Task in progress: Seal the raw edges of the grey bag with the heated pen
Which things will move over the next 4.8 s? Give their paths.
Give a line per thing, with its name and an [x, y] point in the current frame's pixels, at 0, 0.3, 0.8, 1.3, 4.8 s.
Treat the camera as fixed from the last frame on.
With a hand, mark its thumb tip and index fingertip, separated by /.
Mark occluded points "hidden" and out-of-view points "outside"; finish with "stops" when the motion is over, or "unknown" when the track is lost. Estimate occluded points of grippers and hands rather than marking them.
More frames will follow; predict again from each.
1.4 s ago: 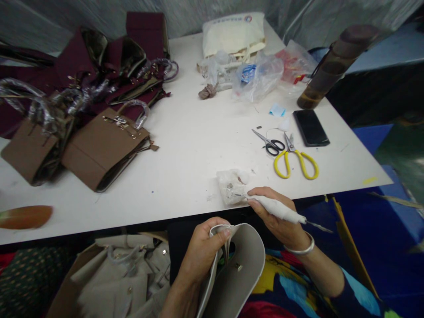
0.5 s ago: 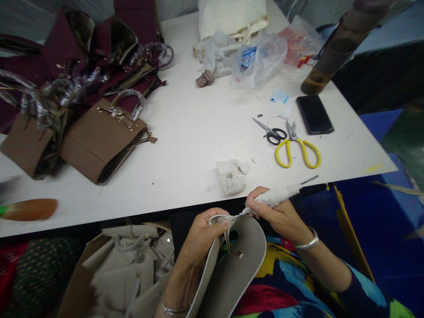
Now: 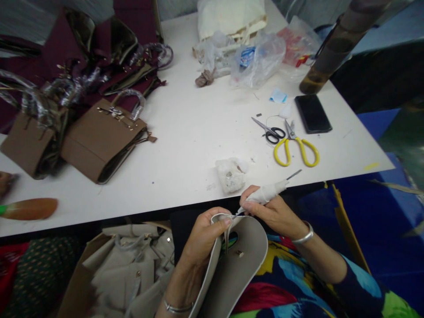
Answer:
light grey leather bag: [232, 263] [232, 271] [241, 284] [247, 294] hidden
white heated pen: [265, 194] [280, 211] [309, 222] [316, 244] hidden
left hand: [233, 218]/[229, 219] [238, 225]/[232, 222] [250, 236]/[244, 235] [259, 250]/[255, 244] unknown
right hand: [242, 203]/[241, 206] [258, 231]/[252, 231] [274, 222]/[266, 216] [276, 231]/[273, 224] unknown

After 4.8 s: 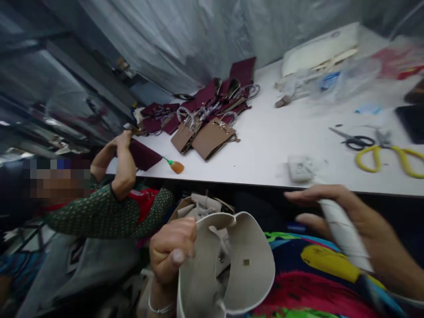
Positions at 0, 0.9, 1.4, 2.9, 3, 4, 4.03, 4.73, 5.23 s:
light grey leather bag: [225, 265] [256, 241] [286, 259] [294, 214] [294, 212] [293, 218] [293, 219] [300, 224] [302, 224]
white heated pen: hidden [310, 221] [341, 226] [360, 177] [360, 175] [365, 174] [364, 172] [337, 173] [336, 175]
left hand: [177, 261]/[192, 264] [195, 213]/[226, 236] [217, 224]/[241, 230] [298, 189]/[293, 194] [296, 188]/[291, 193] [299, 193]/[296, 197] [300, 194]/[297, 197] [311, 200]/[306, 203] [312, 204]/[305, 206]

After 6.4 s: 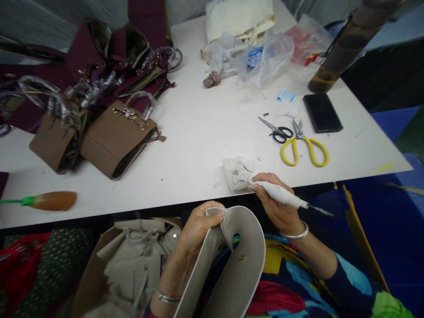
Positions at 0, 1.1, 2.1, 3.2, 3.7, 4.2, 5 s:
light grey leather bag: [225, 263] [233, 272] [241, 304] outside outside outside [127, 314]
white heated pen: [281, 194] [261, 187] [282, 243] [296, 294] outside outside outside
left hand: [230, 214]/[223, 212] [233, 217]/[228, 216] [238, 233]/[231, 231] [254, 284]/[240, 264] unknown
right hand: [254, 188]/[254, 184] [238, 196]/[240, 204] [246, 236]/[241, 231] [249, 273]/[249, 267] [288, 289]/[282, 267] outside [198, 299]/outside

